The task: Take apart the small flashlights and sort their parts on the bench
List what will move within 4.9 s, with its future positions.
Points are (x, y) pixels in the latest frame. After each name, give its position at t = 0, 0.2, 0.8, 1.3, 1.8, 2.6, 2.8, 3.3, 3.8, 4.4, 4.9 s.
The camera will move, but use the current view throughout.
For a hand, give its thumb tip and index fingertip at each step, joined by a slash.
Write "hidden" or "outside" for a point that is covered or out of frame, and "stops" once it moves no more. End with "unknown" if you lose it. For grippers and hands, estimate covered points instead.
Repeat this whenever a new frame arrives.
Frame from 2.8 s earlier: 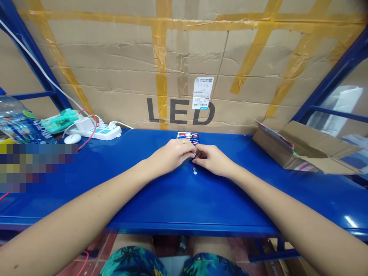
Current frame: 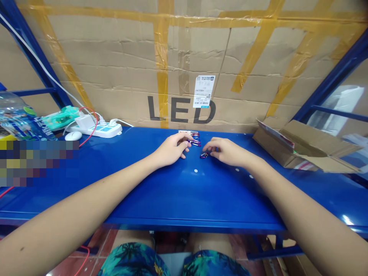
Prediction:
purple flashlight head barrel: hidden hidden (189, 143) (190, 143) (189, 143) (194, 143) (195, 145) (193, 145) (195, 149) (194, 152) (193, 153)
purple flashlight tail section: (204, 155) (204, 155) (209, 149) (206, 153) (209, 150) (200, 145) (201, 147) (200, 147) (204, 148) (203, 152) (201, 153)
left hand: (189, 143)/(194, 141) (189, 143)/(194, 142) (189, 143)/(195, 141) (189, 143)/(194, 141) (189, 144)/(195, 142) (193, 145)/(197, 145) (198, 147)/(197, 149) (199, 149)/(197, 151) (196, 151)/(198, 156) (196, 153)/(193, 160) (195, 155)/(194, 158)
right hand: (211, 154)/(202, 154) (208, 155)/(203, 158) (210, 152)/(216, 152) (210, 155)/(215, 154) (214, 152)/(206, 151) (198, 147)/(203, 144) (197, 148)/(202, 146) (198, 151)/(199, 151) (201, 150)/(201, 152) (199, 154)/(199, 157) (195, 155)/(202, 158)

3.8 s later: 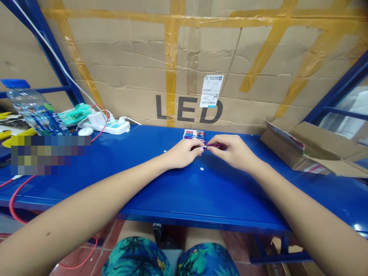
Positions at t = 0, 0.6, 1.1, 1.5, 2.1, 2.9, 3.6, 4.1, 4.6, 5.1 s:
left hand: (204, 149)/(205, 154) (203, 150)/(200, 157) (203, 153)/(201, 156) (202, 151)/(203, 155) (203, 152)/(204, 155) (203, 145)/(200, 144) (189, 114)/(208, 129) (184, 116)/(204, 131) stops
right hand: (209, 147)/(208, 150) (206, 151)/(207, 155) (203, 152)/(209, 155) (204, 153)/(211, 155) (205, 153)/(213, 155) (206, 148)/(205, 148) (204, 150)/(203, 155) (203, 149)/(198, 148) (205, 147)/(201, 149) (204, 148)/(198, 146)

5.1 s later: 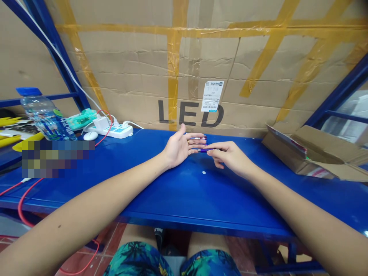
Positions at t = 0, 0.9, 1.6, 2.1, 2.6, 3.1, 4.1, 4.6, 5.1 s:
purple flashlight head barrel: (204, 150) (203, 151) (205, 150) (207, 148) (207, 148) (208, 149) (194, 150) (194, 148) (190, 146)
purple flashlight tail section: (214, 150) (215, 151) (216, 149) (219, 148) (219, 148) (219, 149) (202, 151) stops
left hand: (186, 122)/(205, 136) (187, 123)/(206, 138) (188, 123)/(207, 138) (188, 123)/(207, 138) (187, 122)/(207, 137) (187, 123)/(207, 137) (194, 150)/(189, 151) (190, 147)/(188, 148) (183, 142)/(180, 144)
right hand: (206, 152)/(200, 150) (208, 153)/(200, 151) (207, 151)/(202, 150) (208, 149)/(205, 150) (208, 150)/(205, 151) (208, 149)/(206, 151) (204, 154)/(205, 152) (207, 150)/(204, 153) (217, 147)/(216, 147)

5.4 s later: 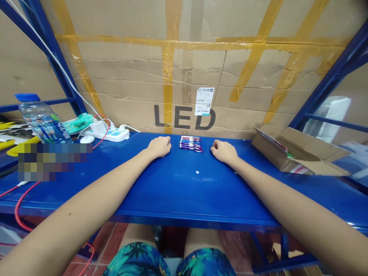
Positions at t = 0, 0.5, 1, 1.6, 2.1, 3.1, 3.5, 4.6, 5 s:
purple flashlight head barrel: (185, 147) (185, 147) (185, 147) (190, 151) (189, 153) (197, 154) (197, 154) (187, 159) (188, 154)
left hand: (171, 144)/(169, 146) (171, 145)/(169, 147) (173, 146)/(173, 147) (187, 150)/(189, 151) (187, 155)/(192, 154) (198, 155)/(198, 154) (196, 157)/(196, 156) (194, 155)/(193, 161) (188, 158)/(189, 160)
right hand: (214, 147)/(214, 148) (213, 147)/(214, 149) (214, 148)/(214, 151) (200, 152)/(196, 150) (197, 158)/(196, 158) (196, 156)/(200, 160) (197, 157)/(200, 161) (197, 156)/(195, 161) (201, 155)/(201, 159)

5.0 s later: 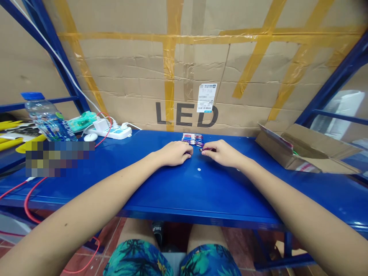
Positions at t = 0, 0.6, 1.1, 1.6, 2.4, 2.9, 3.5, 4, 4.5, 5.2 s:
purple flashlight head barrel: (189, 152) (186, 150) (177, 154) (168, 158) hidden hidden hidden hidden hidden hidden
purple flashlight tail section: (203, 150) (203, 153) (205, 151) (205, 152) (202, 150) (200, 146) stops
left hand: (189, 155)/(191, 158) (181, 152)/(186, 154) (180, 143)/(181, 142) (177, 153)/(174, 152) (201, 155)/(202, 148) (198, 147)/(200, 148) (200, 148)/(203, 145) (200, 145)/(197, 140) (198, 143)/(199, 145) (197, 142)/(196, 142)
right hand: (202, 152)/(202, 156) (201, 155)/(204, 160) (202, 153)/(203, 158) (202, 155)/(203, 159) (200, 145)/(204, 154) (198, 147)/(201, 153) (198, 146)/(194, 144) (200, 146)/(195, 141) (200, 146)/(195, 142) (200, 144)/(194, 145)

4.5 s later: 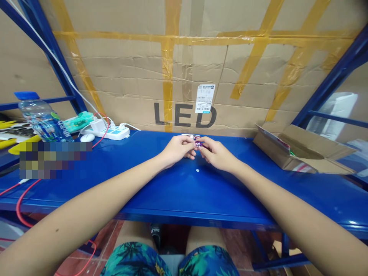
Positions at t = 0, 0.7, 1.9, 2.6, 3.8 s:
purple flashlight tail section: (198, 143) (198, 144) (202, 152) hidden hidden
left hand: (197, 144)/(197, 146) (196, 143)/(195, 143) (185, 141)/(185, 141) (174, 147)/(173, 147) (172, 153)/(175, 154)
right hand: (198, 147)/(194, 143) (198, 145)/(193, 146) (201, 154)/(200, 154) (202, 161)/(205, 159) (202, 159)/(203, 162)

